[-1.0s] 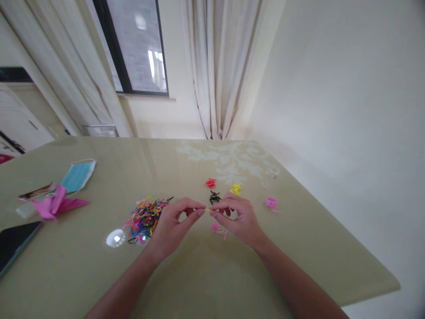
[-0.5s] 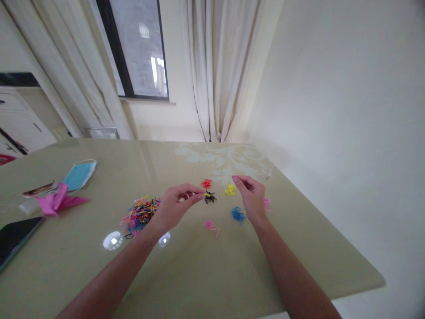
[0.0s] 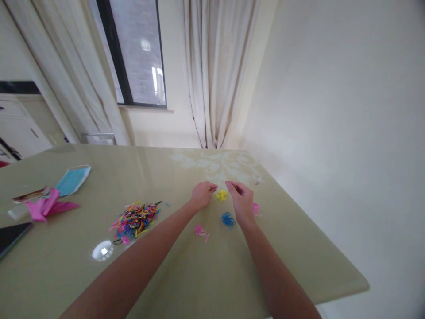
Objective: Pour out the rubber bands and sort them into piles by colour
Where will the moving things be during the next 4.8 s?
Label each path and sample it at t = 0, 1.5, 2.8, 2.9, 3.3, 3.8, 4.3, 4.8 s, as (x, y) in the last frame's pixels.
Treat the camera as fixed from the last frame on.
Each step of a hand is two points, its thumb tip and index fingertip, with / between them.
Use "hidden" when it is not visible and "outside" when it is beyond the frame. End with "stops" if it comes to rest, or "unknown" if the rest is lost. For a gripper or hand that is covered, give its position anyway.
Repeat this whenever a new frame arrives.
left hand: (216, 189)/(219, 189) (192, 210)/(193, 210) (196, 210)/(198, 211) (176, 207)/(175, 209) (160, 206)/(162, 209) (189, 209)/(190, 209) (190, 211)/(192, 210) (191, 212)/(190, 216)
right hand: (227, 182)/(225, 183) (194, 210)/(194, 211) (215, 190)/(215, 197) (211, 192)/(212, 199) (202, 199)/(205, 208) (192, 208)/(192, 210) (193, 211)/(193, 213) (195, 213)/(198, 218)

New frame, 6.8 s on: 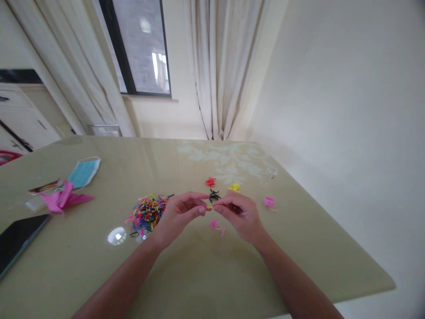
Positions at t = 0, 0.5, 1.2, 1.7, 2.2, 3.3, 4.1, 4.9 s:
yellow rubber band: (209, 208) (220, 206) (234, 187) hidden hidden hidden hidden hidden
black rubber band: hidden hidden hidden (208, 200) (211, 200) (212, 206) (216, 194) hidden
left hand: (207, 208)/(208, 200) (181, 197)/(181, 194) (172, 193)/(172, 197) (202, 201)/(205, 199) (210, 207)/(210, 197) (207, 206)/(208, 207) (167, 202)/(166, 204) (175, 191)/(177, 193)
right hand: (215, 206)/(213, 209) (224, 202)/(221, 207) (236, 184)/(235, 191) (207, 205)/(208, 199) (215, 202)/(213, 203) (217, 204)/(216, 210) (220, 194)/(217, 196) (216, 198)/(212, 198)

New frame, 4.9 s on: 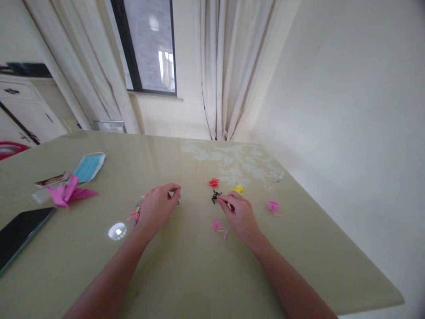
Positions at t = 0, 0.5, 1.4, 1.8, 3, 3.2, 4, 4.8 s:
orange-red rubber band: hidden (206, 202) (216, 209) (222, 192) hidden hidden hidden hidden
left hand: (178, 190)/(180, 192) (205, 198)/(204, 198) (209, 204)/(209, 208) (177, 206)/(183, 206) (208, 202)/(208, 201) (209, 205)/(210, 202) (209, 206)/(209, 211) (210, 208)/(210, 210)
right hand: (220, 199)/(215, 199) (211, 207)/(210, 203) (223, 206)/(221, 215) (227, 192)/(225, 196) (209, 204)/(208, 205) (211, 203)/(210, 206) (218, 205)/(218, 216) (217, 208)/(217, 212)

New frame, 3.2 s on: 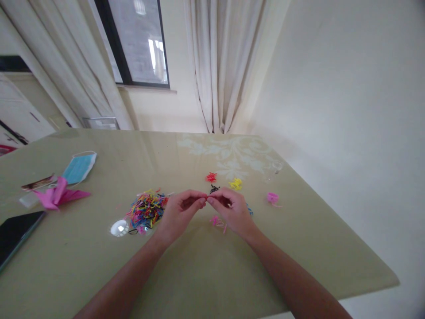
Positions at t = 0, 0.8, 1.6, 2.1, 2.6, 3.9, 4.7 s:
red rubber band: (206, 198) (211, 203) (211, 204) (213, 187) (207, 175) hidden hidden
left hand: (206, 201)/(208, 198) (206, 202)/(206, 207) (207, 204)/(207, 206) (181, 196)/(182, 194) (172, 195)/(178, 195) (204, 199)/(204, 197) (202, 201)/(203, 197)
right hand: (209, 199)/(208, 202) (215, 201)/(216, 212) (214, 204)/(215, 208) (219, 190)/(218, 192) (210, 171)/(208, 176) (207, 195)/(205, 198) (209, 201)/(209, 204)

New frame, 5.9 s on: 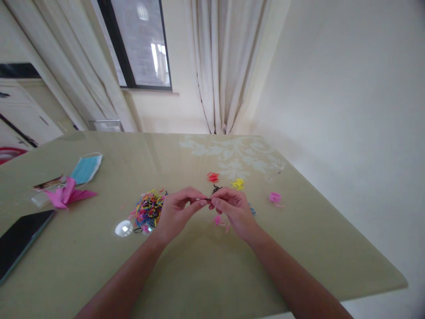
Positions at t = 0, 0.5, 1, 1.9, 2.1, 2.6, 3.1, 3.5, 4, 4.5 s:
black rubber band: (209, 200) (210, 205) (209, 201) (218, 189) hidden hidden hidden hidden hidden hidden
red rubber band: hidden hidden hidden hidden hidden (191, 189) (209, 201) (207, 197) (202, 197) (217, 177)
left hand: (208, 202)/(206, 201) (206, 207)/(204, 207) (205, 203)/(203, 202) (174, 195)/(175, 200) (175, 195)/(175, 199) (191, 190)/(191, 191) (212, 203)/(210, 201) (209, 198)/(205, 198) (203, 197)/(203, 197) (215, 178)/(215, 178)
right hand: (211, 200)/(212, 201) (214, 207)/(218, 205) (214, 203)/(214, 198) (220, 190)/(217, 191) (221, 191)/(219, 191) (214, 194)/(212, 194) (209, 198)/(208, 198) (213, 195)/(211, 195) (224, 192)/(220, 197) (238, 172)/(234, 179)

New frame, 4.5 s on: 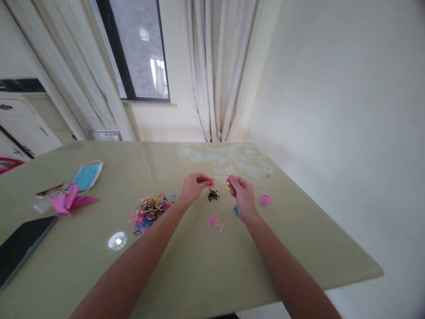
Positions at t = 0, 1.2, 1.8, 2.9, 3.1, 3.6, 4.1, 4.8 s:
pale pink rubber band: hidden hidden (203, 199) (206, 201) (207, 202) (218, 225) hidden hidden
blue rubber band: hidden hidden hidden (174, 194) (174, 194) (174, 194) (187, 197) (205, 201)
left hand: (210, 182)/(210, 182) (177, 194)/(179, 196) (201, 197)/(201, 198) (204, 198)/(203, 206) (203, 198)/(201, 207) (216, 222)/(218, 226) (175, 198)/(174, 199) (206, 202)/(203, 203)
right hand: (230, 175)/(227, 182) (215, 185)/(212, 185) (202, 203)/(202, 199) (211, 196)/(210, 211) (212, 197)/(211, 213) (216, 186)/(214, 196) (213, 188)/(212, 199) (204, 202)/(203, 204)

